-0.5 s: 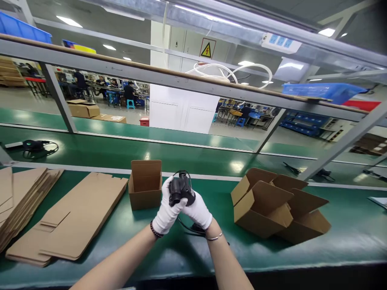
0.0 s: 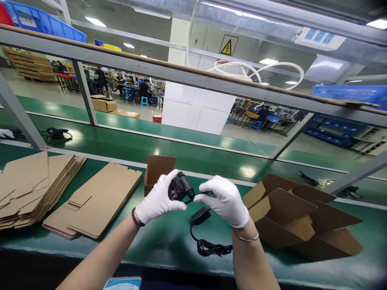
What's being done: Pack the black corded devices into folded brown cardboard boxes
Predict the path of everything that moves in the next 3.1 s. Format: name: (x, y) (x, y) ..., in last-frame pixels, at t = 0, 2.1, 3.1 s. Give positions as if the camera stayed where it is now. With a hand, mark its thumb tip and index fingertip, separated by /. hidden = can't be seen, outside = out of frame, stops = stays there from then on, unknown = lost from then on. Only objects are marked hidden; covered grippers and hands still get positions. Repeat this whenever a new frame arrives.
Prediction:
black corded device with adapter: (180, 188) (160, 186) (180, 207)
brown cardboard box: (158, 176) (164, 180) (165, 184)
left hand: (188, 208)/(178, 170) (148, 175)/(147, 165) (206, 237)/(203, 227)
right hand: (196, 199)/(201, 194) (151, 180)/(156, 179) (205, 233)/(201, 236)

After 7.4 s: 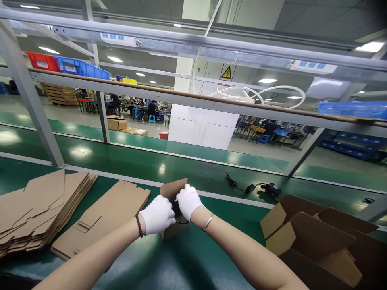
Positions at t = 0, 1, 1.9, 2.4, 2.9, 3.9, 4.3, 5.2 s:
black corded device with adapter: (177, 209) (175, 218) (178, 205) (169, 207) (171, 204) (175, 198) hidden hidden
brown cardboard box: (174, 212) (175, 205) (170, 206) (170, 206) (169, 203) (171, 197) (171, 205) (170, 202)
left hand: (174, 218)/(168, 220) (171, 219)/(166, 221) (173, 208)/(166, 211) unknown
right hand: (180, 206)/(181, 203) (170, 217)/(167, 206) (183, 211)/(176, 207) (171, 202)/(169, 198) (165, 199)/(166, 198) (180, 193)/(180, 180) (182, 199)/(179, 198) (174, 214)/(169, 199)

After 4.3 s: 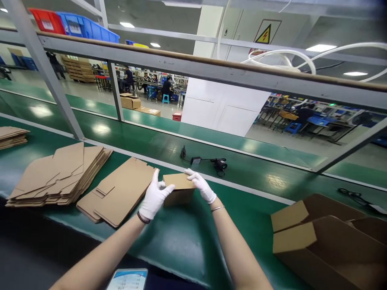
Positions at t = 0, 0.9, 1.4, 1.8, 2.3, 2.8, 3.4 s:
brown cardboard box: (178, 189) (177, 187) (175, 188) (225, 171) (222, 167) stops
brown cardboard box: (122, 190) (122, 190) (122, 190) (117, 189) (119, 187) (121, 171) (201, 215)
left hand: (172, 186)/(158, 172) (169, 192)/(167, 186) (169, 188)/(171, 181) (160, 181)/(156, 172) (161, 177)/(155, 170) (148, 145)/(150, 143) (183, 166)/(191, 164)
right hand: (191, 183)/(188, 182) (182, 196)/(177, 181) (174, 192)/(171, 170) (221, 174)/(219, 159) (207, 177)/(210, 167) (193, 185)/(195, 174) (218, 192)/(220, 188)

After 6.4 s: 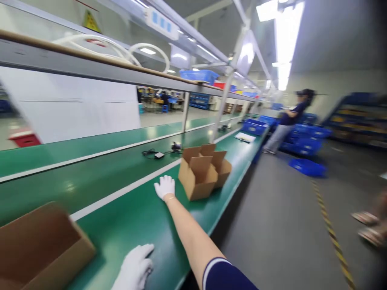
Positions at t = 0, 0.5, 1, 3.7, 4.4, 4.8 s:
brown cardboard box: (39, 254) (39, 254) (39, 254) (39, 254) (50, 261) (52, 262)
black corded device with adapter: (171, 150) (171, 150) (163, 154) (92, 255) (68, 243) (81, 250)
right hand: (155, 185)/(160, 182) (142, 168)/(142, 162) (148, 173)/(147, 178) (76, 263)/(86, 261) (16, 282)/(16, 273) (32, 283)/(43, 273)

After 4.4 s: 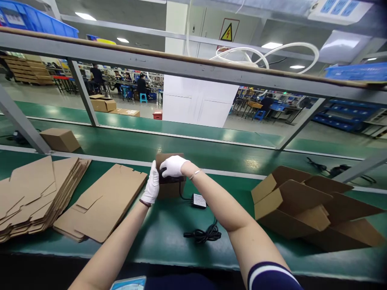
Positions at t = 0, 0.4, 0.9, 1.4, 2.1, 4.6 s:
black corded device with adapter: (171, 176) (174, 184) (192, 205) (225, 217) (189, 184) (157, 179)
left hand: (154, 170)/(154, 160) (159, 173)/(152, 162) (206, 213)/(215, 204) (212, 228)/(212, 221) (195, 169)/(189, 163) (157, 181)/(158, 182)
right hand: (163, 175)/(163, 172) (165, 180)/(167, 180) (218, 214)/(217, 212) (230, 216)/(230, 211) (183, 185)/(184, 175) (157, 188)/(161, 183)

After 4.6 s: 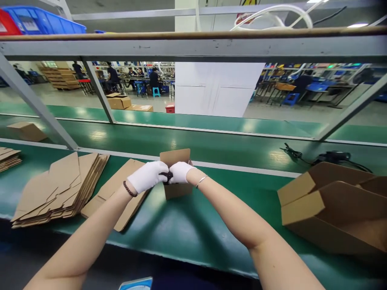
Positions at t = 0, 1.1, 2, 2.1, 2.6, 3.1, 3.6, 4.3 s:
black corded device with adapter: (167, 176) (176, 170) (174, 176) (172, 176) (176, 181) (178, 182) (186, 179) hidden
left hand: (167, 178)/(169, 178) (176, 181)/(168, 161) (176, 180)/(168, 161) (175, 181)/(168, 161) (175, 179)/(165, 163) (171, 185)/(165, 170) (181, 189)/(182, 183) (176, 180)/(167, 167)
right hand: (168, 184)/(172, 179) (173, 178)/(175, 172) (175, 177)/(176, 177) (174, 178)/(173, 177) (178, 180)/(177, 182) (178, 186)/(177, 185) (197, 166)/(196, 157) (187, 183)/(183, 174)

